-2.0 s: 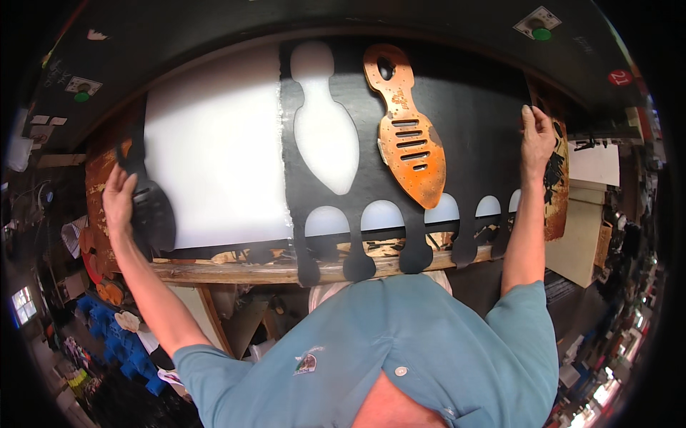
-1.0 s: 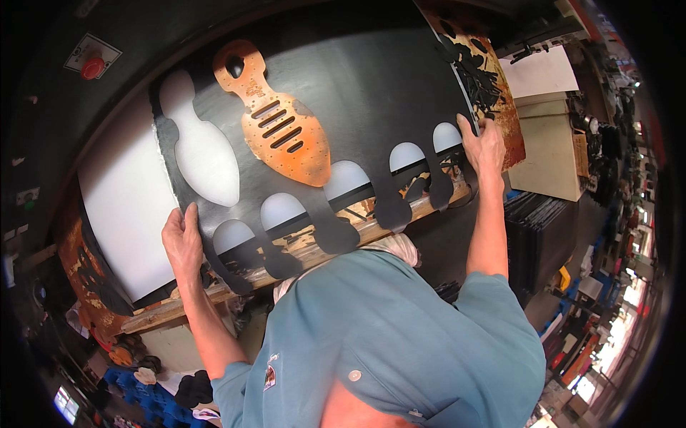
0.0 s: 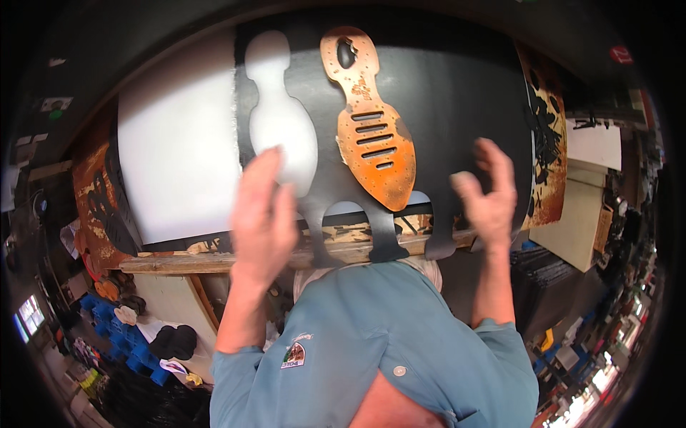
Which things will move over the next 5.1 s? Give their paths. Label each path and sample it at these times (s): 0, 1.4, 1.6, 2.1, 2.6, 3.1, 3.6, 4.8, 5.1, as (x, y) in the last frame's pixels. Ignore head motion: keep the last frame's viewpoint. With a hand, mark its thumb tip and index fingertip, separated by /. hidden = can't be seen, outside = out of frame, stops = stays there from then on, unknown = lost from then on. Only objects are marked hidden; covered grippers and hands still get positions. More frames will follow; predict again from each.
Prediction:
orange sole-shaped cutting die: (370, 123) (347, 106) (341, 126) (344, 134) (347, 141) (349, 148) (343, 194) (398, 251) (397, 249)
black slotted sole piece: hidden hidden hidden hidden hidden hidden hidden (329, 231) (305, 228)
left hand: (286, 186)/(278, 157) (326, 230)/(323, 221) (329, 224)/(326, 226) (317, 189)/(309, 197) (307, 171)/(295, 181) (311, 204)/(301, 211) (322, 232)/(316, 213) (304, 268)/(300, 250) (282, 264)/(271, 243)
right hand: (457, 182)/(480, 148) (349, 163)/(358, 111) (351, 172)/(366, 123) (510, 155)/(509, 164) (452, 163)/(454, 164) (447, 188)/(448, 189) (339, 239)/(352, 191) (415, 286)/(404, 226) (415, 286)/(403, 223)

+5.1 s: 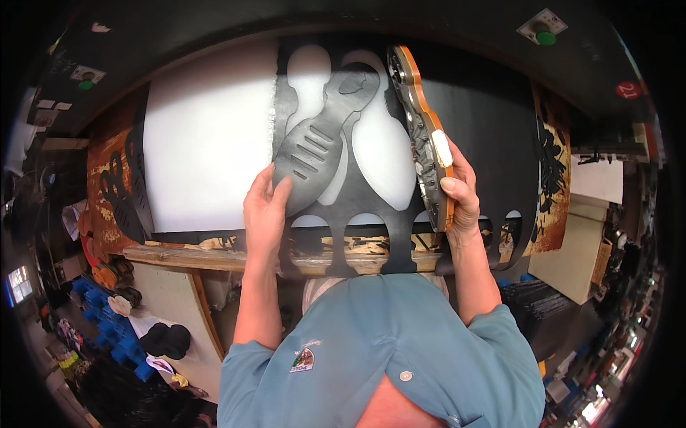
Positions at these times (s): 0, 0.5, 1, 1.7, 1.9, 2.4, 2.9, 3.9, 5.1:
orange sole-shaped cutting die: (423, 134) (434, 128) (438, 141) (438, 141) (439, 133) (444, 120) (446, 125) hidden (415, 119)
black slotted sole piece: (319, 144) (321, 188) (332, 183) (131, 186) hidden hidden hidden hidden hidden
left hand: (287, 178)/(278, 161) (301, 198)/(309, 192) (319, 181)/(316, 165) (134, 178)/(124, 172) (190, 145)/(181, 133) (289, 146)/(281, 121) (302, 173)/(303, 160) (387, 227)/(377, 226) (368, 241)/(363, 245)
right hand: (445, 181)/(425, 132) (421, 174)/(433, 137) (367, 105)/(369, 104) (538, 142)/(548, 139) (433, 200)/(463, 151) (428, 170)/(449, 132) (433, 188)/(462, 147) (487, 224)/(488, 224) (494, 128)/(501, 103)

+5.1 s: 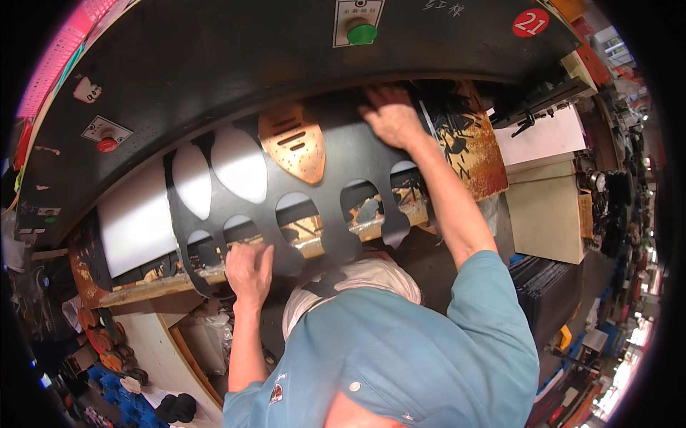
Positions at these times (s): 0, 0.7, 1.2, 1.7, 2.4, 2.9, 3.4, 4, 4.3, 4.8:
orange sole-shaped cutting die: (289, 134) (309, 128) (333, 125) (341, 131) (364, 123) (367, 120) (353, 121) (352, 120) (360, 132) (360, 132)
black slotted sole piece: hidden hidden (336, 137) (268, 164) (163, 195) (97, 243) (101, 248) stops
left hand: (268, 248)/(262, 251) (279, 163)/(274, 141) (350, 192)/(322, 144) (231, 182)/(241, 183) (146, 203)/(140, 195) (96, 238)/(90, 240) (165, 208)/(160, 197) (293, 234)/(293, 226) (288, 228)/(285, 224) (311, 203)/(299, 213)
right hand: (363, 111)/(367, 87) (302, 174)/(305, 128) (331, 149)/(331, 121) (348, 142)/(335, 121) (354, 166)/(359, 123) (358, 158)/(363, 115) (349, 158)/(356, 113) (359, 151)/(371, 118) (367, 95)/(371, 95) (412, 188)/(414, 186)

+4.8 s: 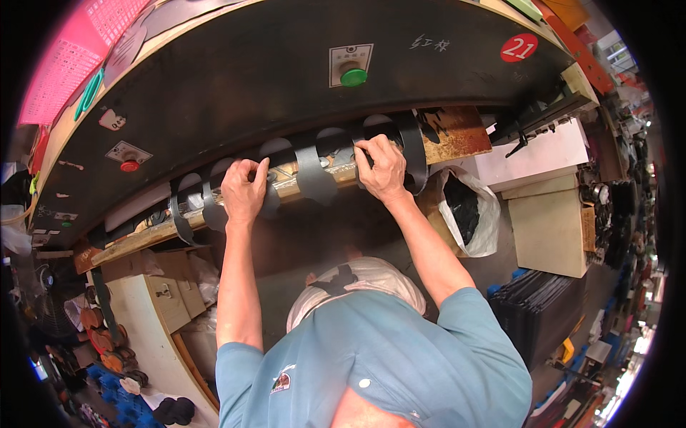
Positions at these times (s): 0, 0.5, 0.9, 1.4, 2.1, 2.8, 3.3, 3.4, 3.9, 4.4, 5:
orange sole-shaped cutting die: (323, 112) (323, 112) (323, 112) (322, 96) (335, 83) (363, 86) (358, 75) (358, 75) (358, 75) (358, 75) (383, 84)
black slotted sole piece: hidden hidden hidden hidden (330, 91) (324, 105) (322, 103) (320, 103) (378, 38) (322, 101) (145, 147)
left hand: (265, 161)/(255, 170) (278, 176)/(269, 180) (273, 189)/(266, 193) (293, 110)/(292, 97) (306, 101)/(298, 86) (306, 97)/(300, 85) (305, 79)/(308, 77) (302, 77)/(297, 65) (304, 83)/(295, 70) (309, 111)/(309, 107) (134, 156)/(131, 153)
right hand: (359, 150)/(360, 148) (360, 154)/(360, 150) (362, 148)/(363, 146) (315, 129)/(325, 93) (339, 92)/(338, 83) (368, 111)/(375, 95) (327, 75)/(343, 82) (316, 70)/(319, 81) (379, 35)/(374, 35) (325, 85)/(325, 88) (388, 120)/(399, 89)

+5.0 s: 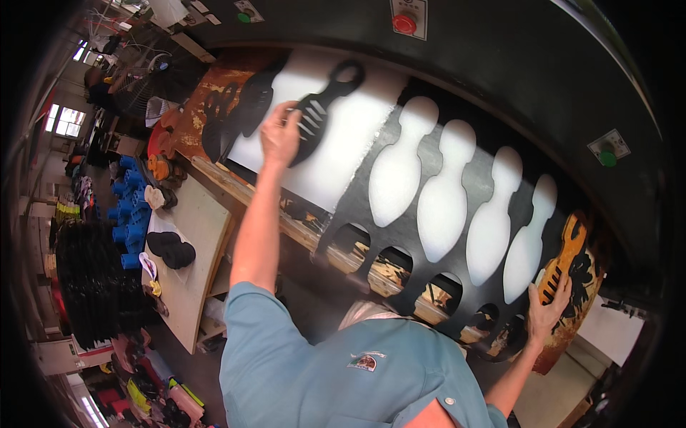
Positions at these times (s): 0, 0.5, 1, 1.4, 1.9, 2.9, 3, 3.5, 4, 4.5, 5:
large black sheet with cutouts: (469, 219) (469, 219) (469, 219) (469, 219) (469, 219) (465, 217) (460, 215) (452, 231) (413, 228) stops
black slotted sole piece: (316, 110) (253, 114) stops
left hand: (297, 113)/(295, 104) (295, 99)/(289, 92) (505, 263)/(519, 254) (497, 257)/(512, 251) (481, 272)/(494, 270) (458, 264)/(456, 262) (457, 263)/(455, 261) (451, 309)/(455, 310) (460, 306)/(455, 307) (471, 305)/(460, 302) (476, 302)/(462, 298)
right hand: (536, 287)/(566, 272) (531, 290)/(565, 273) (540, 288)/(568, 267) (534, 288)/(570, 268) (530, 287)/(561, 283) (523, 315)/(528, 318) (522, 314)/(527, 317) (530, 312)/(531, 316) (548, 324)/(551, 328) (505, 326)/(508, 326) (502, 317)/(508, 314)

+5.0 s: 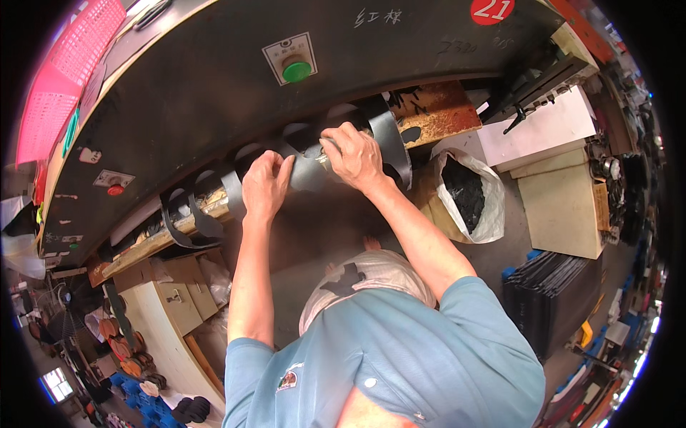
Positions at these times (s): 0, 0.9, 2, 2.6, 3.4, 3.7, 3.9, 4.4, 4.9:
orange sole-shaped cutting die: hidden (271, 119) (263, 122) (284, 85) (274, 120) (270, 121) (270, 121) (270, 121) (347, 122)
black slotted sole piece: hidden hidden (296, 140) (232, 147) (230, 148) (227, 154) (223, 172) (227, 171) (126, 205)
left hand: (291, 159)/(278, 168) (235, 186)/(231, 190) (305, 192)/(298, 153) (205, 172)/(214, 170) (206, 173)/(213, 169) (202, 179)/(210, 177) (196, 196)/(206, 196) (204, 198)/(209, 196) (123, 227)/(125, 230)
right hand: (324, 143)/(327, 137) (282, 155)/(296, 118) (299, 156)/(310, 140) (356, 114)/(344, 87) (315, 151)/(331, 132) (341, 132)/(345, 123) (291, 127)/(294, 117) (254, 137)/(255, 129) (333, 102)/(349, 83)

